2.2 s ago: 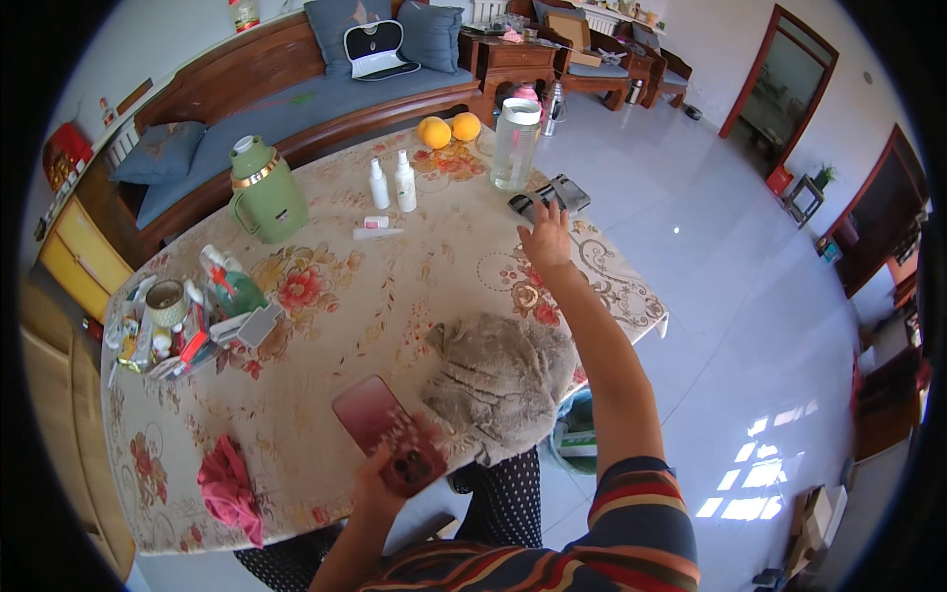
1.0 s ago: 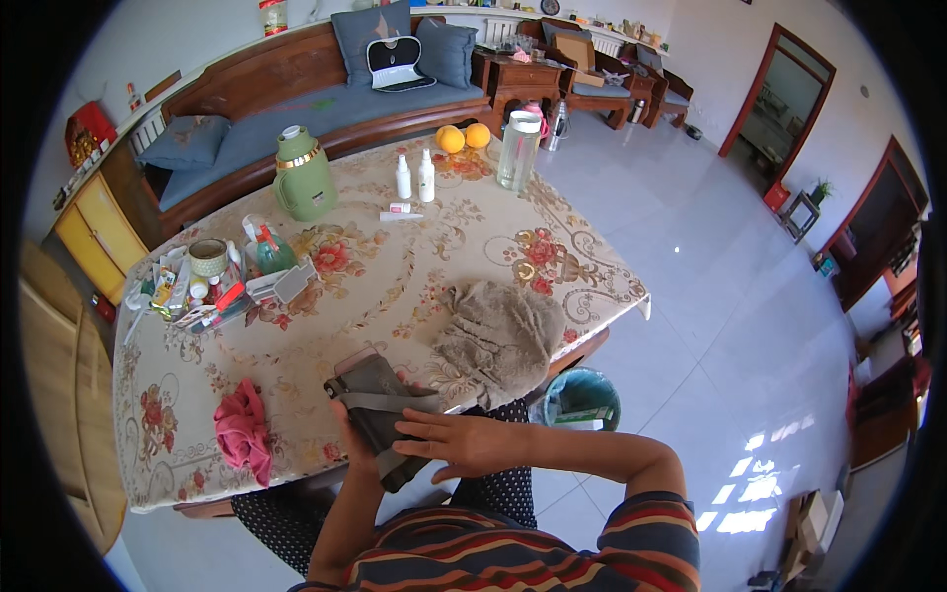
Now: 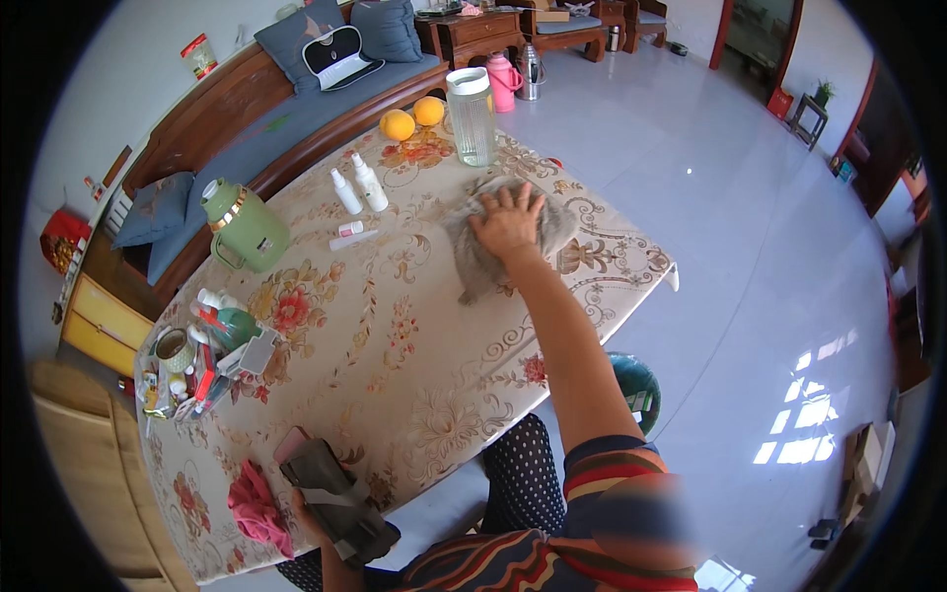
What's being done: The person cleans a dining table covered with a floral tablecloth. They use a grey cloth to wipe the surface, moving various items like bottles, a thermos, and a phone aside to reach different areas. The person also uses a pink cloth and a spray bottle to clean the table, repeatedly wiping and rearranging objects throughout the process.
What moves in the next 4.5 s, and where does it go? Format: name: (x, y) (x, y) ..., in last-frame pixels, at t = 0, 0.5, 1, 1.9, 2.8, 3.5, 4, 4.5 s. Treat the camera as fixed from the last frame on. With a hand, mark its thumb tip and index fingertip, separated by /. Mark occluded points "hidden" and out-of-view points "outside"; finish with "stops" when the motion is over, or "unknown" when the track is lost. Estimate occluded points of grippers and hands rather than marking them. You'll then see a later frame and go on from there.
grey cloth: (507, 234) (602, 255) (671, 373) (497, 245) (596, 284) (354, 414) (466, 242) (627, 232)
dark grey pouch with straps: (339, 499) (345, 497) (350, 494) (346, 509) (371, 493) (350, 513) (342, 526) (353, 523)
pink phone: (291, 444) (298, 439) (302, 440) (300, 449) (314, 438) (288, 465) stops
left hand: (291, 493)/(317, 461) (299, 483)/(318, 462) (303, 479)/(329, 463) (299, 499)/(310, 485) (323, 482)/(342, 464) (305, 514)/(317, 483) (297, 516)/(308, 496) (302, 515)/(311, 500)
right hand: (473, 219)/(486, 194) (584, 234)/(599, 220) (698, 355)/(687, 354) (449, 237)/(451, 217) (558, 264)/(575, 239) (328, 430)/(308, 405) (431, 237)/(433, 214) (590, 205)/(606, 192)

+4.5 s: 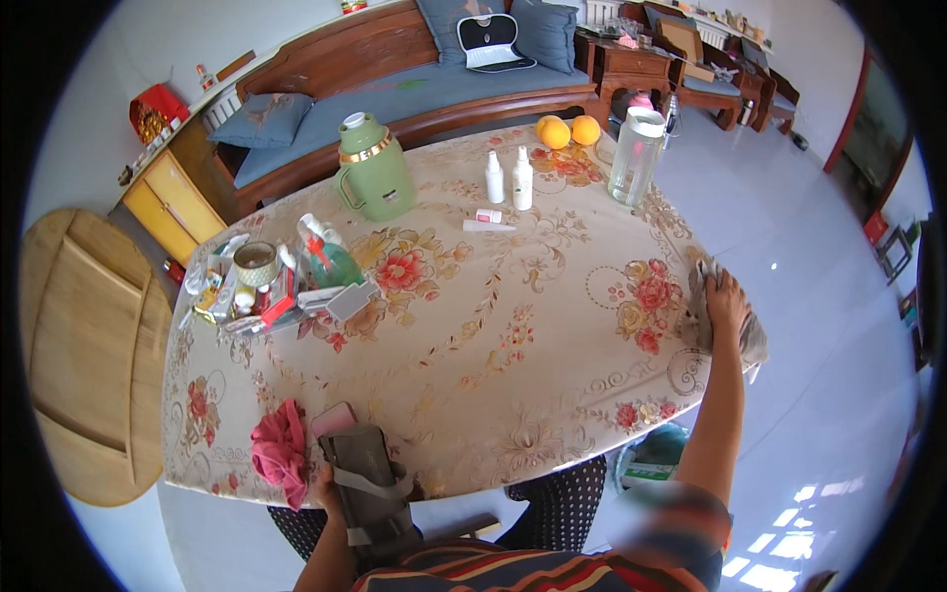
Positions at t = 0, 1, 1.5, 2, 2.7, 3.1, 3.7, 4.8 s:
grey cloth: (728, 314) (470, 431) (713, 355) (680, 270) (520, 302) (534, 321) (520, 366) (725, 453)
dark grey pouch with straps: (371, 491) (353, 487) (334, 463) (328, 473) (360, 471) (370, 471) (366, 466) (366, 458)
pink phone: (333, 420) (319, 419) (307, 399) (306, 413) (324, 407) (329, 408) (325, 399) (327, 396)
left hand: (323, 466)/(337, 454) (306, 464)/(337, 438) (295, 442)/(318, 421) (288, 455)/(313, 441) (314, 451)/(331, 437) (324, 452)/(340, 436) (319, 441)/(338, 426) (320, 429)/(343, 423)
right hand: (708, 277)/(723, 269) (429, 442)/(432, 403) (711, 329)/(733, 315) (653, 238)/(668, 222) (483, 306)/(473, 286) (534, 279)/(542, 266) (468, 368)/(475, 338) (780, 422)/(768, 427)

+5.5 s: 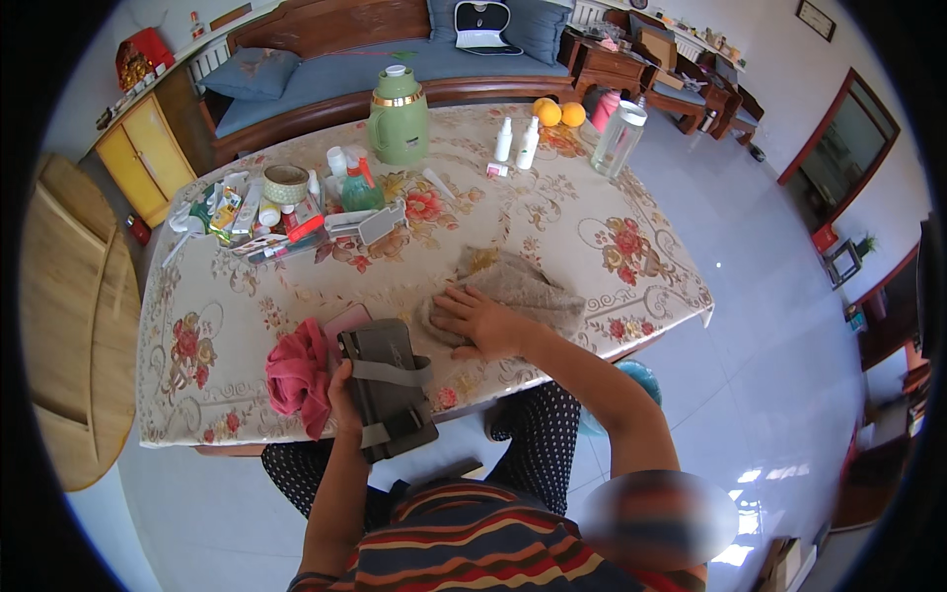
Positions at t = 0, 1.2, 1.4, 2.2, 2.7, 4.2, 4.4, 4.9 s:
grey cloth: (503, 303) (680, 315) (664, 371) (528, 316) (486, 296) (696, 290) (685, 301) (560, 343)
dark grey pouch with straps: (388, 388) (366, 380) (364, 381) (376, 383) (383, 396) (358, 398) (371, 392) (375, 386)
left hand: (346, 361)/(367, 349) (323, 353)/(343, 346) (325, 351)/(349, 346) (332, 359)/(346, 351) (338, 369)/(361, 351) (316, 370)/(333, 357) (326, 362)/(348, 353) (331, 357)/(354, 350)
right hand: (458, 339)/(440, 316) (667, 302)/(671, 292) (699, 356)/(700, 347) (555, 330)/(553, 304) (462, 317)/(453, 295) (687, 277)/(695, 273) (670, 295)/(680, 291) (519, 358)/(535, 337)

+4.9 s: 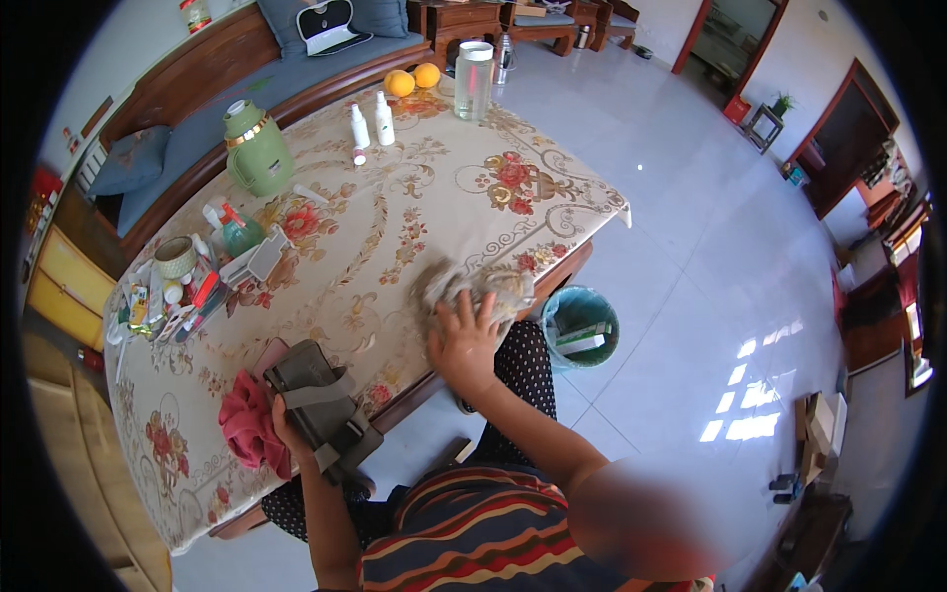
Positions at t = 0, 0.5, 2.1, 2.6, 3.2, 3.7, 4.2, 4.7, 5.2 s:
grey cloth: (473, 299) (459, 306) (370, 310) (436, 182) (583, 183) (536, 217) (390, 355) (568, 214) (540, 165)
dark grey pouch with straps: (323, 408) (320, 414) (329, 411) (320, 428) (315, 437) (324, 412) (309, 410) (308, 416) (314, 440)
pink phone: (271, 358) (266, 364) (270, 364) (267, 374) (263, 380) (272, 360) (258, 366) (263, 362) (265, 382)
left hand: (273, 398)/(291, 382) (271, 406)/(286, 385) (280, 405)/(289, 386) (272, 419)/(281, 403) (263, 427)/(270, 412) (275, 403)/(289, 384) (263, 406)/(277, 382) (265, 407)/(283, 381) (265, 438)/(276, 418)
right hand: (439, 329)/(447, 302) (453, 304)/(447, 295) (319, 349)/(306, 337) (412, 180)/(411, 173) (568, 151)/(571, 154) (507, 207)/(513, 190) (345, 389)/(329, 364) (557, 207)/(560, 194) (508, 145)/(517, 137)

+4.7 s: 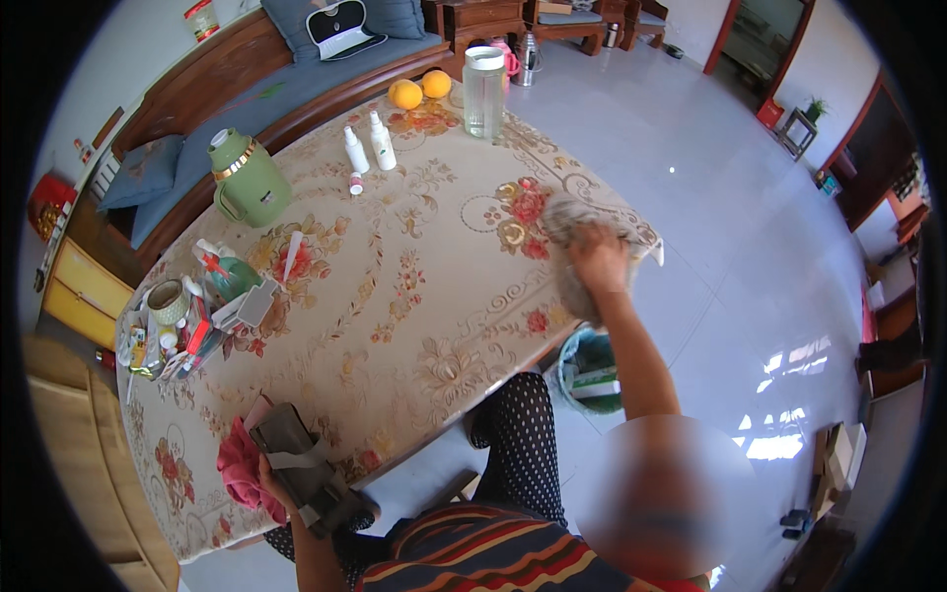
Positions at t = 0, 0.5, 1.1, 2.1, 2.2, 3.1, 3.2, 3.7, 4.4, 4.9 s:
grey cloth: (589, 252) (565, 192) (454, 183) (500, 228) (437, 255) (547, 256) (584, 244) (408, 375) (448, 295) (444, 339)
dark grey pouch with straps: (303, 466) (312, 484) (311, 482) (328, 465) (331, 475) (330, 534) (335, 543) hidden hidden (340, 553)
pink phone: (257, 413) (263, 425) (263, 428) (267, 417) (265, 426) (278, 485) (281, 493) hidden hidden (283, 498)
left hand: (260, 457)/(278, 431) (264, 480)/(275, 461) (263, 474)/(272, 458) (282, 463)/(294, 439) (286, 475)/(298, 445) (370, 578)/(361, 563) (368, 582)/(362, 563) unknown
right hand: (576, 244)/(581, 227) (523, 166)/(534, 155) (418, 172)/(420, 164) (454, 221)/(464, 201) (385, 262)/(386, 237) (530, 258)/(533, 246) (561, 240)/(569, 223) (360, 400)/(354, 378) (405, 290)/(410, 261) (404, 416)/(389, 361)

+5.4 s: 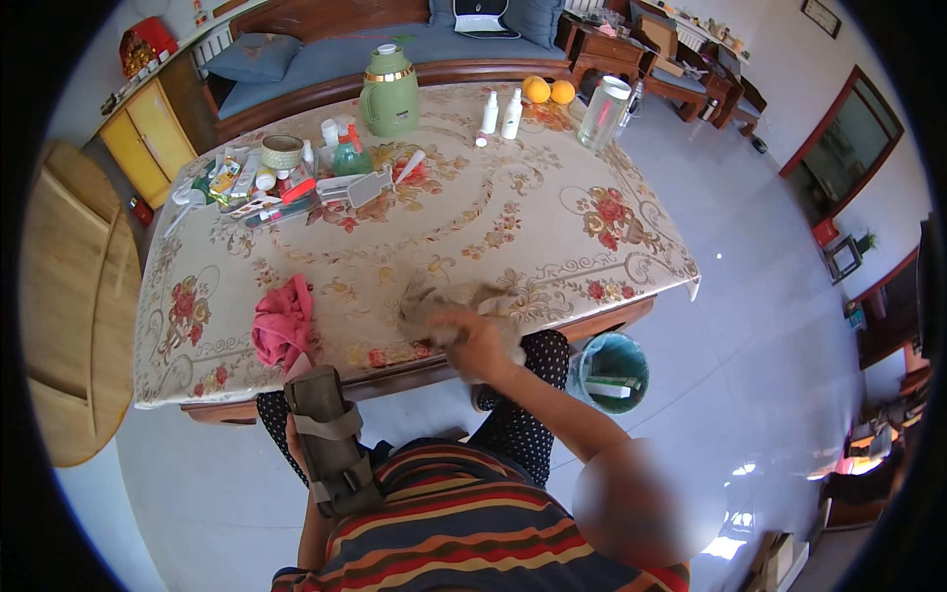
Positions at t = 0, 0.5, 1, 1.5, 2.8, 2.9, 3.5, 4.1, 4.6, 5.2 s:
grey cloth: (459, 314) (496, 289) (428, 293) (491, 198) (657, 257) (656, 258) (470, 296) (600, 249) (617, 207) (415, 265)
dark grey pouch with straps: (331, 440) (325, 442) (341, 418) hidden hidden hidden (367, 343) (356, 345) (351, 370) (367, 356)
pink phone: (299, 367) (290, 372) (308, 348) hidden hidden hidden (341, 279) (332, 281) (323, 298) (324, 294)
left hand: (283, 417)/(308, 393) (279, 420)/(303, 395) (292, 395)/(318, 368) unknown
right hand: (452, 342)/(435, 321) (552, 245)/(562, 225) (409, 305)/(400, 272) (482, 184)/(481, 169) (658, 249)/(667, 238) (653, 254)/(662, 242) (452, 307)/(459, 274) (597, 241)/(606, 224) (607, 189)/(620, 182) (393, 282)/(389, 251)

